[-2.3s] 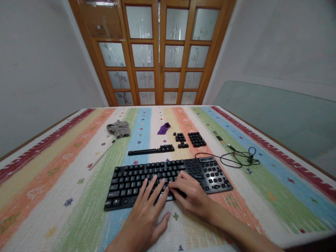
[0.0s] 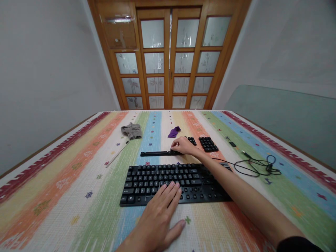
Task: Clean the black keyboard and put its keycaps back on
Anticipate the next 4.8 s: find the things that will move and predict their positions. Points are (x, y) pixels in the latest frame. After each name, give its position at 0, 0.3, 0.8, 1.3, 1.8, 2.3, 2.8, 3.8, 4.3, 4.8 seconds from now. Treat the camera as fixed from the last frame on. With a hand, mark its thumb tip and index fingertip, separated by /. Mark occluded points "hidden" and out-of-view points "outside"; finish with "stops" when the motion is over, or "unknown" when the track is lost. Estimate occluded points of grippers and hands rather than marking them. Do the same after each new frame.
wide black shift keycap: (180, 149) (180, 149) (180, 149) (180, 149) (180, 149) (180, 149) (180, 149) (179, 149) (177, 146) (189, 158)
small black keycap: (172, 149) (171, 148) (182, 167) (187, 188) (188, 189) (187, 189) (188, 188) hidden hidden hidden
left hand: (181, 220)/(185, 191) (183, 220)/(183, 189) (182, 217)/(183, 190) (184, 194)/(185, 188) (184, 191)/(186, 190) (184, 190)/(185, 190) (184, 190)/(184, 194) (184, 187)/(178, 165) (187, 189)/(178, 165) (184, 186)/(177, 165)
right hand: (173, 148)/(172, 150) (170, 147)/(169, 148) (182, 167)/(182, 164) (189, 191)/(187, 193) (191, 193)/(186, 194) (191, 191)/(187, 193) (192, 192)/(190, 199) (180, 147)/(179, 150) (180, 145)/(177, 145) (192, 159)/(192, 156)

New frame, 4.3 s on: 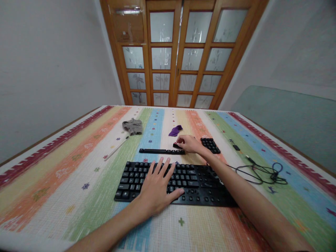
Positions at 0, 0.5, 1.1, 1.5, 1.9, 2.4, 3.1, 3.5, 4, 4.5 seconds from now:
wide black shift keycap: (177, 146) (188, 158) (198, 191) (194, 190) (193, 187) (193, 186) (190, 189) stops
left hand: (183, 190)/(176, 165) (180, 186)/(175, 165) (180, 186)/(177, 167) (188, 192)/(190, 192) (191, 195)/(192, 191) (189, 193)/(192, 189) (180, 181)/(183, 178) (140, 148)/(140, 145) (142, 152)/(143, 146) (143, 153)/(142, 150)
right hand: (180, 144)/(177, 144) (191, 160)/(191, 157) (197, 194)/(193, 194) (196, 194)/(191, 196) (198, 205)/(189, 191) (197, 202)/(189, 190) (205, 201)/(195, 189) (200, 196)/(192, 193) stops

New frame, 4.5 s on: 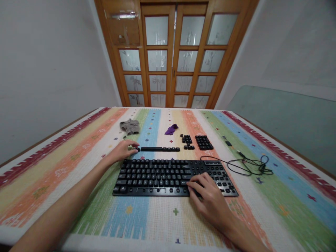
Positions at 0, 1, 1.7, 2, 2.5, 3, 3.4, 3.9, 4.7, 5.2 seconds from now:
black spacebar: (151, 149) (151, 149) (151, 149) (151, 149) (151, 149) (151, 149) (150, 149) (149, 166) (159, 181) (158, 181)
small black modifier keycap: (138, 149) (131, 190) (130, 190) stops
left hand: (139, 150)/(139, 148) (127, 193)/(134, 189) (127, 190)/(134, 189) (128, 191)/(134, 190) (126, 191)/(133, 191) (125, 191)/(135, 193) (125, 190)/(134, 190) (126, 191)/(134, 190) (127, 191)/(133, 189) (128, 192)/(133, 192)
right hand: (192, 186)/(185, 186) (191, 189)/(185, 187) (191, 188)/(185, 187) (190, 187)/(186, 187) (182, 178)/(177, 180) (159, 151)/(157, 151) (154, 149)/(152, 149) (157, 170)/(155, 168) (166, 185)/(164, 183) (166, 187)/(163, 185)

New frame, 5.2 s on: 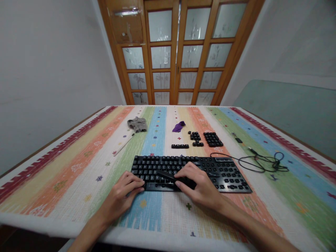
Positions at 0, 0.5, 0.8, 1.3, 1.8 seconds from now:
black spacebar: (171, 176) (170, 177) (169, 177) (165, 187) (162, 186)
right hand: (179, 182)/(176, 180) (178, 183)/(175, 181) (178, 184)/(174, 181) (172, 191)/(167, 191) (170, 190)/(165, 189)

